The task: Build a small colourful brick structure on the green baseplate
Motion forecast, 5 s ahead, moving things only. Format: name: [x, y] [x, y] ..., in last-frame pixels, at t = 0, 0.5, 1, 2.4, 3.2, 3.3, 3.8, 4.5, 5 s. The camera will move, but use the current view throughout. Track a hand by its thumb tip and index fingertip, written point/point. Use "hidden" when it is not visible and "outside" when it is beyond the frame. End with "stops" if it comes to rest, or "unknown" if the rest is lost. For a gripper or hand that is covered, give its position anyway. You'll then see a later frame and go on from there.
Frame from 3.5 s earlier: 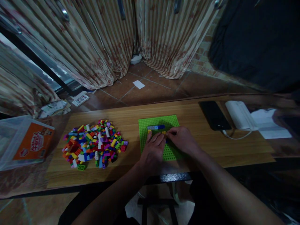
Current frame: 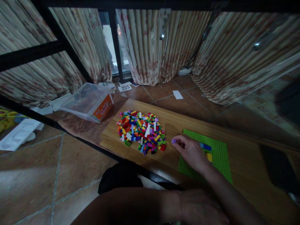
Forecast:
small purple brick: [174, 141] [219, 151] [212, 150] [210, 149] stops
left hand: outside [220, 216]/[207, 208] [222, 223]/[208, 213] [223, 224]/[211, 214] [223, 223]/[210, 214] [223, 224]/[210, 214] [212, 174]/[211, 161] unknown
right hand: [175, 143]/[174, 143] [220, 153]/[217, 150] [215, 153]/[209, 150] [210, 149]/[210, 150] stops

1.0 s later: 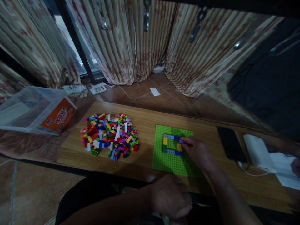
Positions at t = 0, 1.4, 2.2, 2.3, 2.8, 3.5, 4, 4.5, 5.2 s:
left hand: [192, 209]/[181, 204] [193, 210]/[184, 204] [193, 210]/[183, 204] [193, 210]/[183, 204] [180, 165]/[180, 153] unknown

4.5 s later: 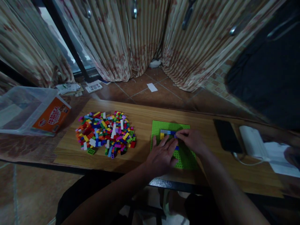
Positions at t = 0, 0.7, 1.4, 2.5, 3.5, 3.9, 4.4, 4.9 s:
left hand: [178, 160]/[179, 142] [179, 160]/[178, 143] [179, 160]/[179, 143] [178, 151]/[179, 144] [178, 147]/[177, 145] [175, 138]/[173, 139] [174, 137]/[174, 139] [174, 136]/[174, 137]

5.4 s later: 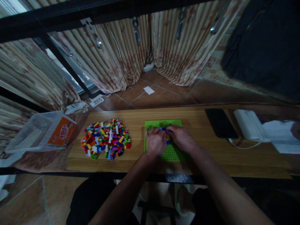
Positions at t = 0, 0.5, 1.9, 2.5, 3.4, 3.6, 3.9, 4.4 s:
left hand: [164, 134]/[165, 136] [164, 134]/[165, 135] [165, 131]/[168, 130] [165, 130]/[168, 130] [158, 132]/[162, 122] [161, 131]/[164, 123] stops
right hand: [168, 132]/[165, 133] [169, 132]/[166, 134] [172, 133]/[169, 133] [172, 133]/[170, 133] [167, 129]/[163, 129] [166, 129]/[163, 129] [166, 129]/[163, 129] [167, 128]/[164, 125]

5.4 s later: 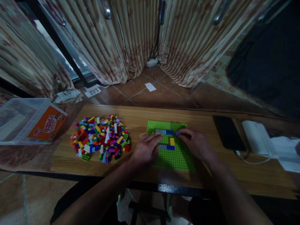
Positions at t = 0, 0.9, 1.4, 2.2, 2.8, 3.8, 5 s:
small purple brick: [178, 133] [171, 135] [171, 135] [171, 136] [171, 135] [170, 136] hidden
left hand: [159, 146]/[164, 139] [158, 147]/[163, 141] [157, 146]/[161, 139] [157, 146]/[162, 140] [156, 146]/[161, 140] [161, 150]/[164, 143] [141, 130]/[143, 119]
right hand: [179, 135]/[176, 134] [174, 136]/[170, 133] [174, 134]/[172, 134] [174, 134]/[172, 135] [170, 134]/[173, 136] [173, 133]/[169, 131] [158, 126]/[162, 116]

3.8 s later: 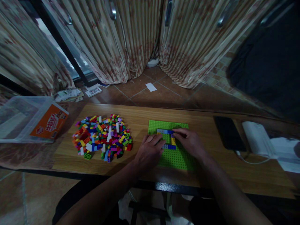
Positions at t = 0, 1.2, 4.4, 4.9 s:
left hand: [163, 149]/[166, 143] [144, 130]/[146, 119] unknown
right hand: [174, 133]/[171, 131] [160, 126]/[164, 116] [152, 138]/[156, 127] [123, 148]/[127, 144]

